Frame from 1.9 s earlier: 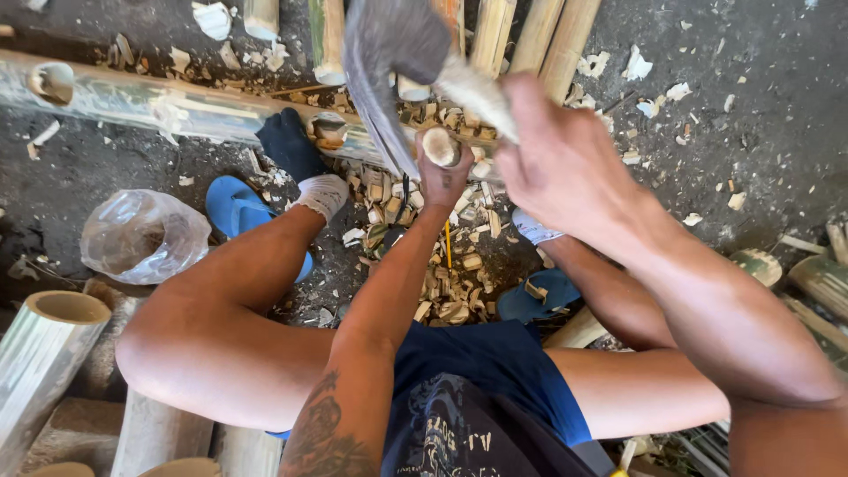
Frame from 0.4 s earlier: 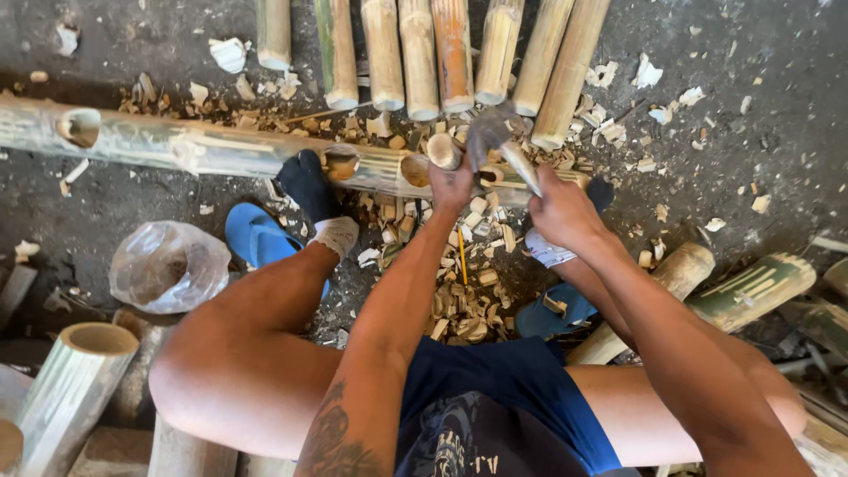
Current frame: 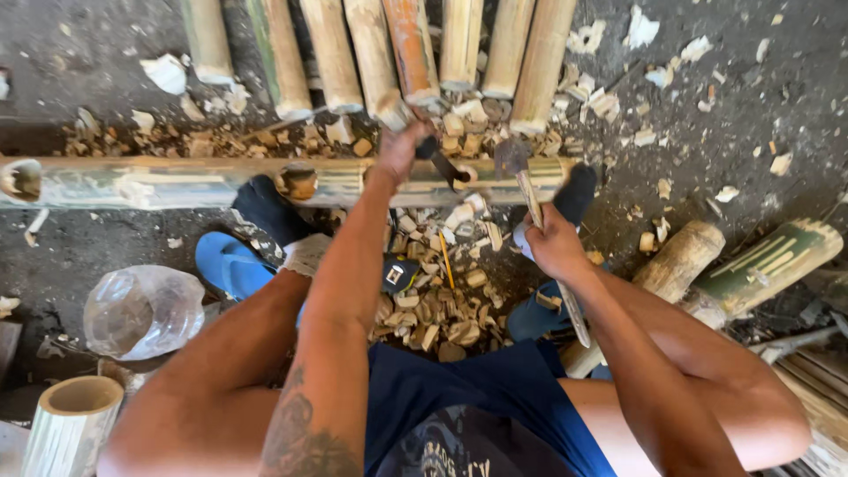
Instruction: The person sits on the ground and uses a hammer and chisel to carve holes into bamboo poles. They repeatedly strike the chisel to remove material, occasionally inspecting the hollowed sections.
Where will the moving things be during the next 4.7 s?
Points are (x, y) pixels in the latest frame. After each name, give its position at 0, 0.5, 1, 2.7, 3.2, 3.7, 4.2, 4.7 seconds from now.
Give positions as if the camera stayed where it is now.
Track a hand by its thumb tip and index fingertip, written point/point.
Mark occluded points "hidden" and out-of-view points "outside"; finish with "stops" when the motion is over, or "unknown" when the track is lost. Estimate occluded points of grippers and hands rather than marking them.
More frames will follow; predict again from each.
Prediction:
claw hammer with wooden handle: (534, 209) (546, 226) (577, 234) (594, 208) (593, 208) (590, 214) (588, 235) (599, 238)
chisel with round wooden handle: (419, 140) (497, 111) (519, 120) (563, 151) (561, 157) (554, 158) (517, 139) (555, 136)
left hand: (430, 129)/(424, 117) (529, 125)/(503, 74) (544, 128)/(534, 91) (562, 181)/(573, 128) (559, 183)/(569, 138) (551, 185)/(562, 144) (535, 159)/(514, 125) (573, 158)/(570, 102)
right hand: (534, 226)/(532, 216) (533, 233)/(533, 230) (561, 240)/(563, 235) (616, 209)/(621, 201) (624, 208)/(628, 205) (599, 213)/(604, 205) (577, 249)/(579, 243) (585, 249)/(586, 242)

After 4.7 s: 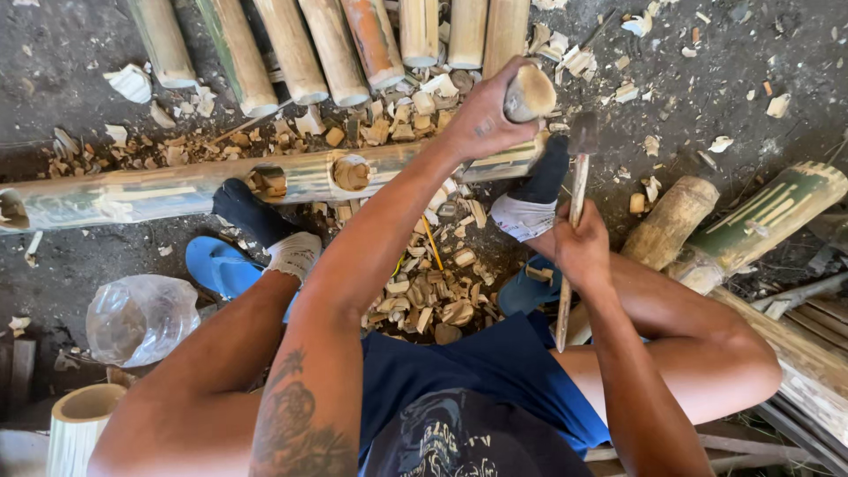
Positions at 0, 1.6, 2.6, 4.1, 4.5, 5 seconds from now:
claw hammer with wooden handle: (576, 209) (758, 187) (826, 222) (580, 207) (589, 199) (718, 149)
chisel with round wooden handle: (517, 106) (520, 153) (519, 159) (455, 96) (444, 95) (483, 120)
left hand: (538, 127)/(530, 67) (520, 182)/(534, 119) (520, 187)/(534, 129) (490, 98)/(469, 69) (482, 96)/(460, 74) (512, 140)/(484, 87)
right hand: (562, 221)/(564, 214) (720, 203)/(713, 192) (799, 211)/(783, 185) (568, 220)/(569, 213) (575, 214)/(579, 207) (671, 153)/(700, 138)

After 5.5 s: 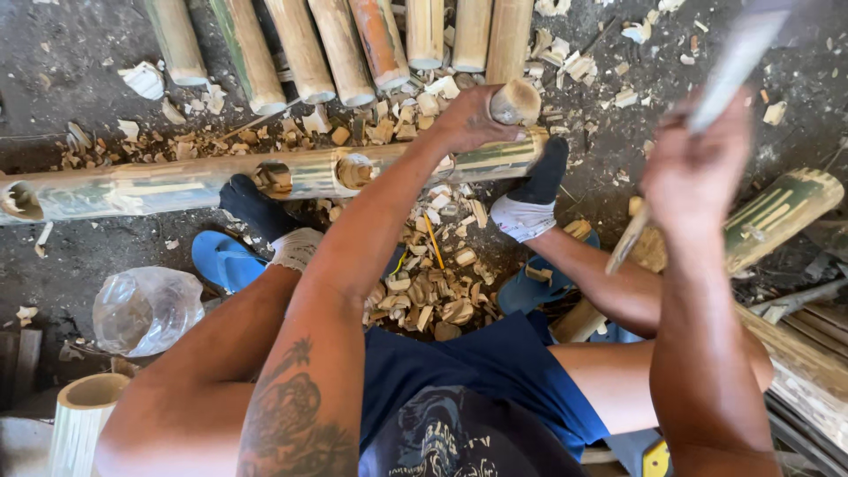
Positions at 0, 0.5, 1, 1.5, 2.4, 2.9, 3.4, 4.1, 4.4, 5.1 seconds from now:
claw hammer with wooden handle: (709, 106) (746, 86) (568, 173) (586, 164) (625, 68) (656, 135) (530, 140) (581, 141) (594, 106) (472, 138)
chisel with round wooden handle: (504, 110) (504, 113) (487, 142) (486, 66) (444, 90) (436, 105) (490, 144) (444, 94) (437, 105) (435, 124)
left hand: (521, 144)/(515, 99) (523, 146)/(515, 95) (491, 162)/(495, 127) (523, 80)/(506, 40) (469, 93)/(461, 59) (459, 105)/(453, 77) (490, 162)/(495, 130) (467, 101)/(459, 73) (458, 111)/(452, 78) (457, 113)/(448, 80)
right hand: (676, 126)/(685, 106) (699, 116)/(705, 98) (566, 186)/(572, 175) (569, 182)/(570, 176) (594, 97)/(591, 67) (629, 50)/(645, 3) (529, 165)/(528, 153) (568, 165)/(571, 158) (568, 123)/(572, 108) (483, 160)/(495, 124)

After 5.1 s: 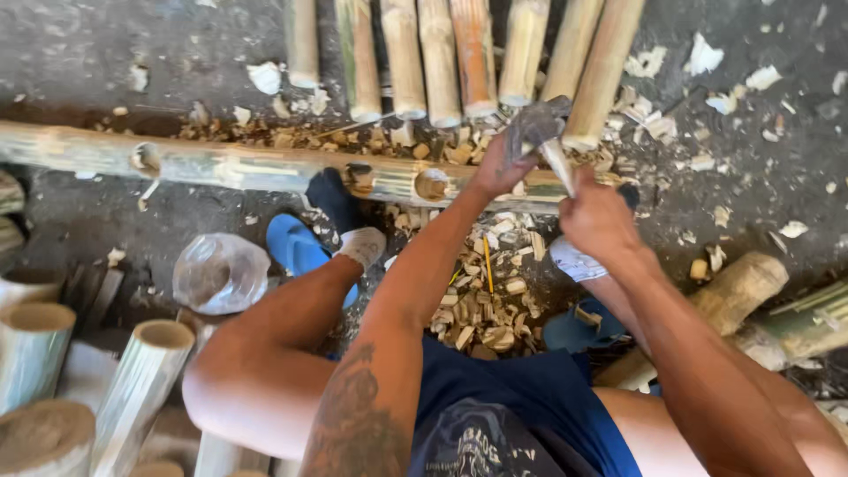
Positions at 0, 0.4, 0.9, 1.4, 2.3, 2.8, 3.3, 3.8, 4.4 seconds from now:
claw hammer with wooden handle: (559, 166) (560, 159) (647, 202) (641, 195) (559, 200) (568, 192) (619, 194) (632, 185) (628, 151)
chisel with round wooden handle: (519, 148) (525, 142) (545, 127) (531, 136) (515, 180) (510, 164) (554, 155) (496, 153) (497, 162)
left hand: (543, 142)/(541, 111) (545, 150)/(538, 116) (577, 143)/(578, 108) (553, 148)/(545, 112) (543, 193)/(529, 159) (538, 188)/(524, 148) (580, 191)/(578, 159) (526, 147)/(502, 131) (530, 169)/(518, 148)
right hand: (566, 188)/(585, 157) (570, 201)/(585, 171) (630, 222)/(633, 216) (631, 218)/(632, 212) (570, 234)/(583, 210) (574, 229)/(584, 205) (609, 220)/(611, 212) (625, 210)/(630, 199) (615, 175)/(628, 152)

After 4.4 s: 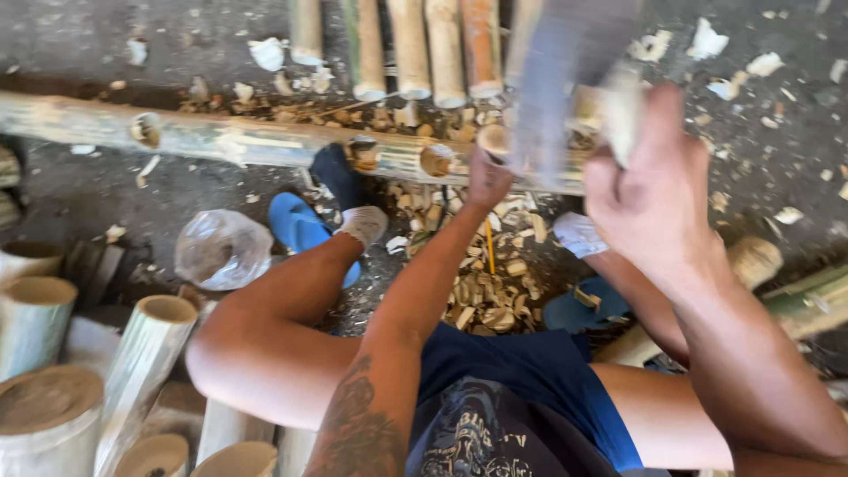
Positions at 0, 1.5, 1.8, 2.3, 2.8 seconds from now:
claw hammer with wooden handle: (620, 119) (581, 188) (634, 207) (600, 251) (605, 258)
chisel with round wooden handle: (494, 146) (509, 154) (535, 113) (484, 176) (477, 188)
left hand: (526, 152)/(514, 132) (541, 177)/(536, 139) (556, 136)/(543, 86) (510, 176)/(537, 150) (517, 183)/(533, 167)
right hand: (607, 142)/(620, 120) (581, 208)/(581, 199) (622, 221)/(622, 214) (584, 260)/(585, 257) (589, 265)/(593, 262)

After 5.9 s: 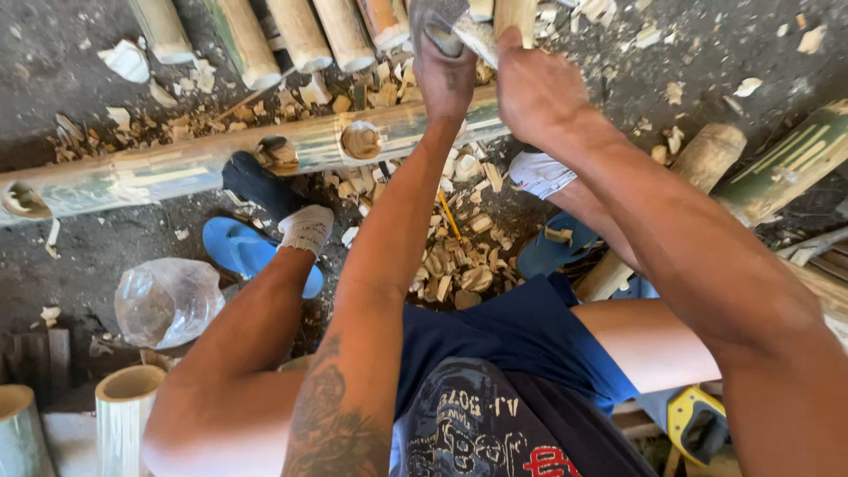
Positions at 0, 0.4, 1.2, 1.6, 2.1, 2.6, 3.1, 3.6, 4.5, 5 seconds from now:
claw hammer with wooden handle: (482, 45) (556, 110) (534, 119) (584, 114) (606, 73) (490, 107) (508, 99) (507, 113) (561, 151) (578, 132)
chisel with round wooden handle: (447, 48) (444, 54) (460, 104) (428, 64) (429, 63) (447, 106) (461, 98) (465, 105) (405, 76) (446, 65)
left hand: (472, 39)/(446, 30) (467, 45)/(438, 30) (483, 115)/(458, 85) (455, 50)/(433, 21) (452, 38)/(433, 16) (485, 91)/(471, 69) (495, 79)/(472, 48) (494, 103)/(472, 64) (424, 62)/(390, 45) (479, 66)/(465, 30)
right hand: (517, 76)/(518, 55) outside (540, 144)/(547, 130) (578, 132)/(577, 124) (598, 104)/(596, 89) (523, 138)/(522, 114) (538, 131)/(538, 110) (523, 142)/(532, 107) (560, 169)/(560, 161) (576, 158)/(574, 147)

